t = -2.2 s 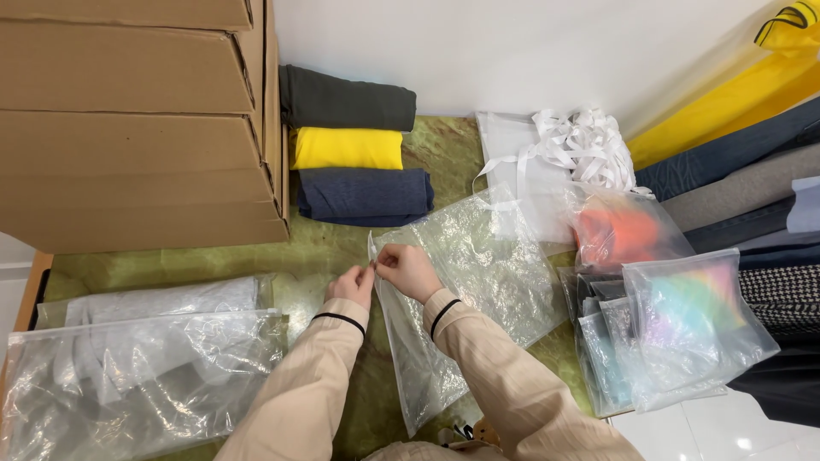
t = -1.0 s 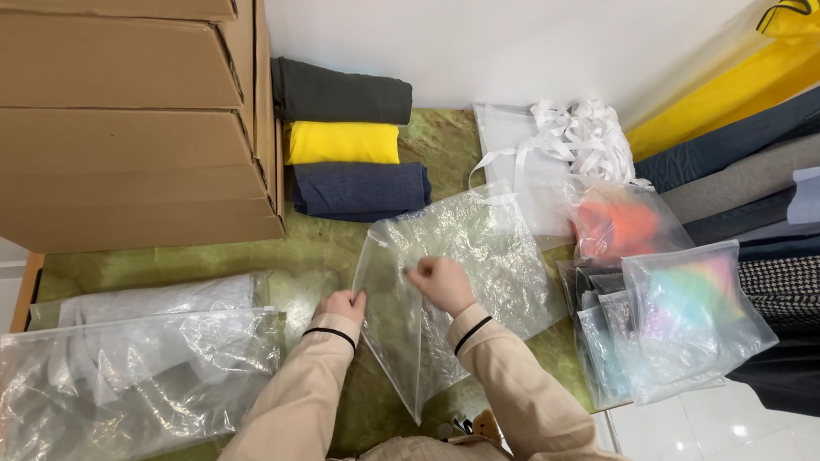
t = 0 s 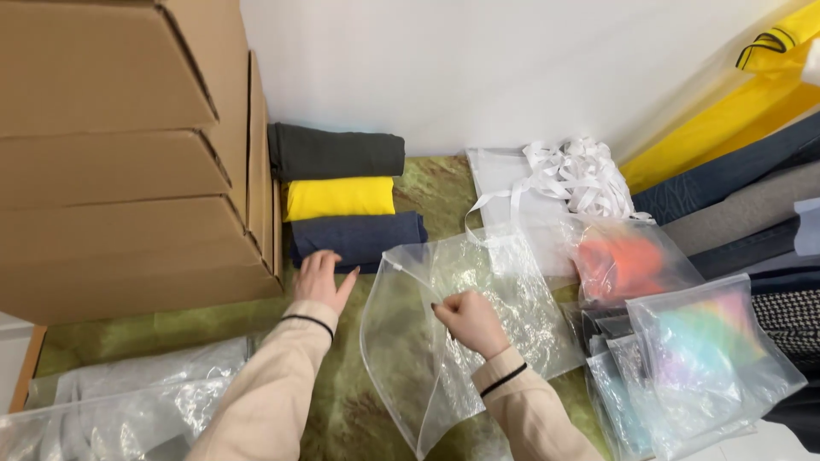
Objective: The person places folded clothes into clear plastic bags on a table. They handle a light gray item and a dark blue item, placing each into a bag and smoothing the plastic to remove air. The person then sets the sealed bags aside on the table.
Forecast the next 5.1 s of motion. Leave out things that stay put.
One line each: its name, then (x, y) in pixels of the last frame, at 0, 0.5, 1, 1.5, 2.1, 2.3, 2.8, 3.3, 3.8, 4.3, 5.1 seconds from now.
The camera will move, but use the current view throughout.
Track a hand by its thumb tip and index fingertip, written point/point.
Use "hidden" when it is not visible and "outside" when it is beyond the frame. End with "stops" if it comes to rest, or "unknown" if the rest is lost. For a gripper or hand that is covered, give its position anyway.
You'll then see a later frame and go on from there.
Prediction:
clear plastic zip bag: (468, 330) (472, 314) (489, 318) (490, 325) (480, 330) (477, 332) (452, 333) (451, 331) (453, 332) (455, 330) (458, 337)
rolled dark blue garment: (357, 241) (358, 241) (378, 309) (375, 327) (347, 355) (338, 366) (298, 401) (277, 420) (294, 420) (345, 405) (342, 416)
left hand: (354, 275)/(339, 261) (361, 256)/(346, 219) (382, 313)/(345, 292) (385, 313)/(350, 307) (357, 344)/(321, 337) (351, 352)/(311, 345) (320, 386)/(285, 371) (297, 403)/(263, 393) (313, 403)/(278, 390) (347, 405)/(334, 362) (356, 410)/(337, 378)
right hand: (436, 313)/(447, 331) (442, 302)/(461, 324) (454, 312)/(464, 333) (444, 326)/(453, 340) (437, 349)/(439, 347) (425, 351)/(426, 346) (355, 356)/(353, 342) (348, 369)/(358, 355) (359, 365)/(365, 358) (371, 362)/(377, 362) (405, 348)/(408, 360)

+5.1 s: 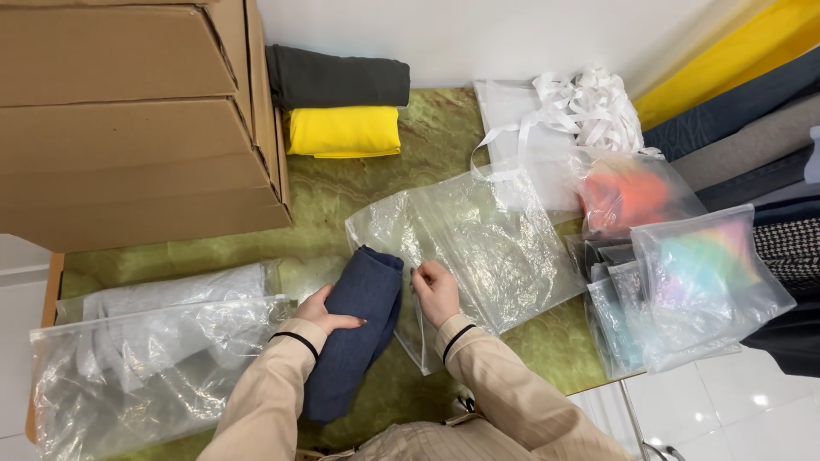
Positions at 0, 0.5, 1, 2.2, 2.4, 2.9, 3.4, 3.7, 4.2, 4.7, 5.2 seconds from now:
clear plastic zip bag: (464, 262) (465, 264) (469, 261) (469, 257) (468, 257) (474, 256) (474, 259) (473, 261) (472, 262) (443, 256) (458, 244)
rolled dark blue garment: (355, 332) (363, 337) (378, 298) (402, 278) (407, 276) (436, 260) (447, 264) (447, 264) (443, 268) (429, 281) (465, 265)
left hand: (368, 327)/(348, 301) (375, 332)/(358, 302) (397, 280)/(377, 266) (401, 316)/(370, 305) (408, 314)/(380, 305) (437, 293)/(413, 281) (370, 251)/(370, 248) (398, 205)/(374, 186) (374, 223)/(371, 224) (337, 272)/(333, 273) (404, 332)/(405, 331)
right hand: (413, 272)/(416, 284) (417, 270)/(423, 284) (411, 291)/(423, 301) (412, 333)/(424, 341) (407, 336)/(417, 345) (395, 337)/(410, 344) (485, 324)/(478, 345) (509, 314)/(500, 329) (523, 307)/(522, 321) (506, 288)/(504, 293) (531, 210)/(530, 208)

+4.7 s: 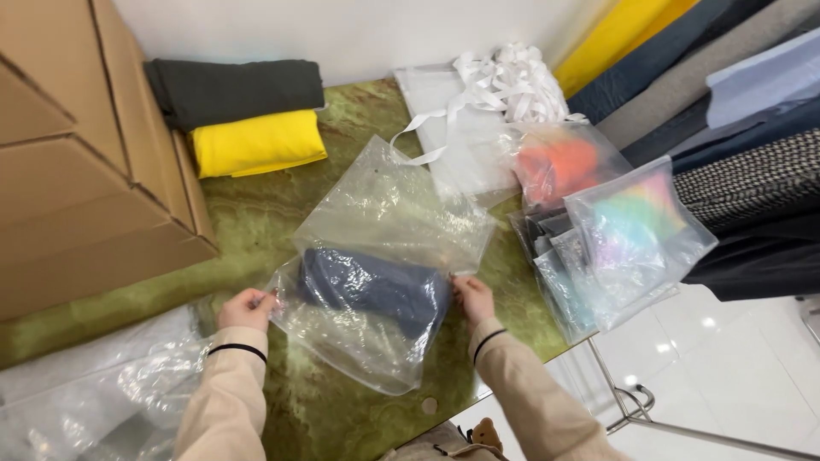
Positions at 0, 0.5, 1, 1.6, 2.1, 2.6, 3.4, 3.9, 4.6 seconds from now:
clear plastic zip bag: (382, 262) (393, 248) (390, 248) (383, 254) (386, 242) (379, 246) (369, 249) (375, 237) (397, 239)
rolled dark blue garment: (374, 289) (406, 266) (406, 266) (406, 266) (404, 266) (388, 245) (380, 238) stops
left hand: (275, 298)/(271, 300) (357, 347)/(358, 346) (357, 347)/(358, 354) (383, 362)/(344, 337) (357, 334)/(352, 328) (364, 357)/(370, 348) (377, 366)/(363, 353) (472, 278)/(470, 277) (501, 283)/(498, 286)
right hand: (454, 279)/(453, 285) (464, 199)/(463, 196) (439, 352)/(434, 342) (400, 325)/(414, 286) (388, 291)/(437, 279) (370, 255)/(396, 254) (395, 241)/(417, 246) (421, 242)/(443, 239) (430, 222)/(449, 221)

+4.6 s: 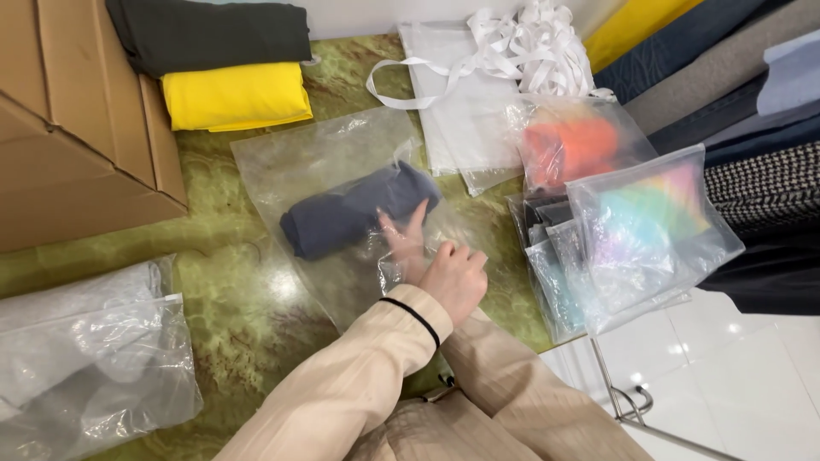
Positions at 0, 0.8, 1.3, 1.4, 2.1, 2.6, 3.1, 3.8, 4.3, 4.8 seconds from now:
clear plastic zip bag: (361, 218) (375, 228) (370, 242) (369, 244) (365, 245) (367, 246) (355, 247) (351, 242) (357, 244) (357, 250)
rolled dark blue garment: (359, 209) (359, 191) (358, 192) (356, 193) (346, 164) (343, 154) (334, 156) (329, 147) stops
left hand: (475, 277)/(472, 280) (472, 317)/(464, 300) (341, 341)/(345, 360) (343, 349)/(352, 366) (338, 358)/(342, 371) (329, 358)/(330, 376) (330, 359)/(332, 377) (338, 359)/(344, 375) (337, 375)/(340, 380) (324, 379)/(329, 384)
right hand: (409, 202)/(435, 202) (375, 202)/(414, 176) (343, 225)/(359, 219) (338, 223)/(346, 219) (327, 173)/(345, 178) (342, 149)/(363, 150) (307, 179)/(306, 179) (381, 262)/(379, 247) (498, 308)/(499, 301) (494, 290)/(491, 290)

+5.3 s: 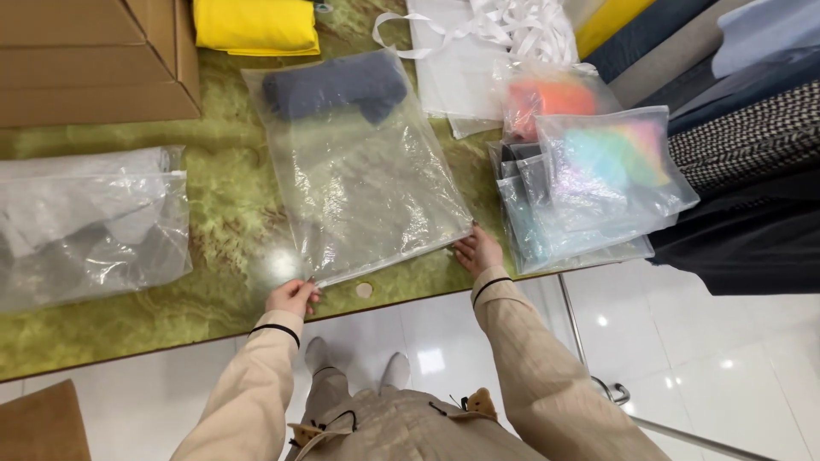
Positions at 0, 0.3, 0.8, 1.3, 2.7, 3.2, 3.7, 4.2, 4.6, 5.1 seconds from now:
clear plastic zip bag: (359, 166) (359, 166) (359, 163) (342, 170) (341, 180) (338, 181) (339, 177) (341, 184) (341, 186) (344, 207)
rolled dark blue garment: (334, 86) (334, 86) (334, 86) (333, 95) (327, 96) (330, 96) (330, 96) (330, 96) (328, 99) (324, 122)
left hand: (314, 285)/(318, 291) (319, 286)/(323, 294) (323, 288)/(327, 295) (272, 289)/(275, 290) (271, 258)/(252, 254) (322, 209)/(306, 179) (324, 208)/(308, 176) (278, 244)/(255, 223) (263, 250)/(271, 227) (248, 278)/(275, 253)
right hand: (473, 223)/(469, 231) (404, 258)/(392, 275) (325, 279)/(328, 295) (392, 256)/(393, 264) (438, 216)/(453, 205) (359, 192)/(374, 162) (360, 188)/(376, 160) (427, 218)/(437, 213) (425, 226)/(435, 191) (451, 245)/(420, 229)

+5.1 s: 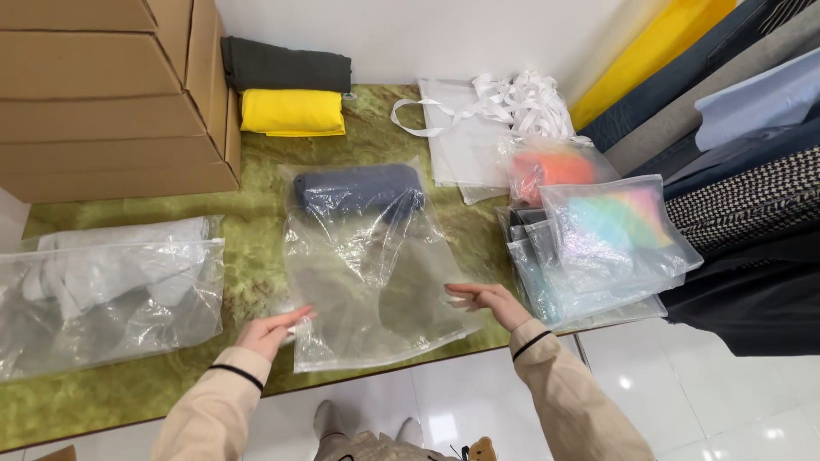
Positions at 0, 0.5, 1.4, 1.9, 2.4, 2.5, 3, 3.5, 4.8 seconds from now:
clear plastic zip bag: (374, 266) (373, 252) (366, 234) (373, 212) (374, 213) (374, 212) (377, 211) (374, 211) (377, 270)
rolled dark blue garment: (357, 191) (359, 190) (363, 217) (368, 221) (368, 221) (368, 221) (370, 217) (368, 218) (379, 260)
left hand: (287, 333)/(312, 309) (301, 299)/(306, 286) (281, 266)/(281, 264) (299, 241)/(264, 235) (303, 267)/(289, 271) (301, 265)/(285, 268) (303, 264)/(292, 264) (301, 267)/(290, 268) (341, 271)/(318, 243)
right hand: (474, 301)/(444, 287) (469, 288)/(451, 262) (500, 221)/(466, 224) (449, 239)/(464, 223) (442, 241)/(445, 242) (443, 240)/(446, 242) (443, 236)/(442, 235) (442, 236)/(441, 236) (434, 250)/(448, 226)

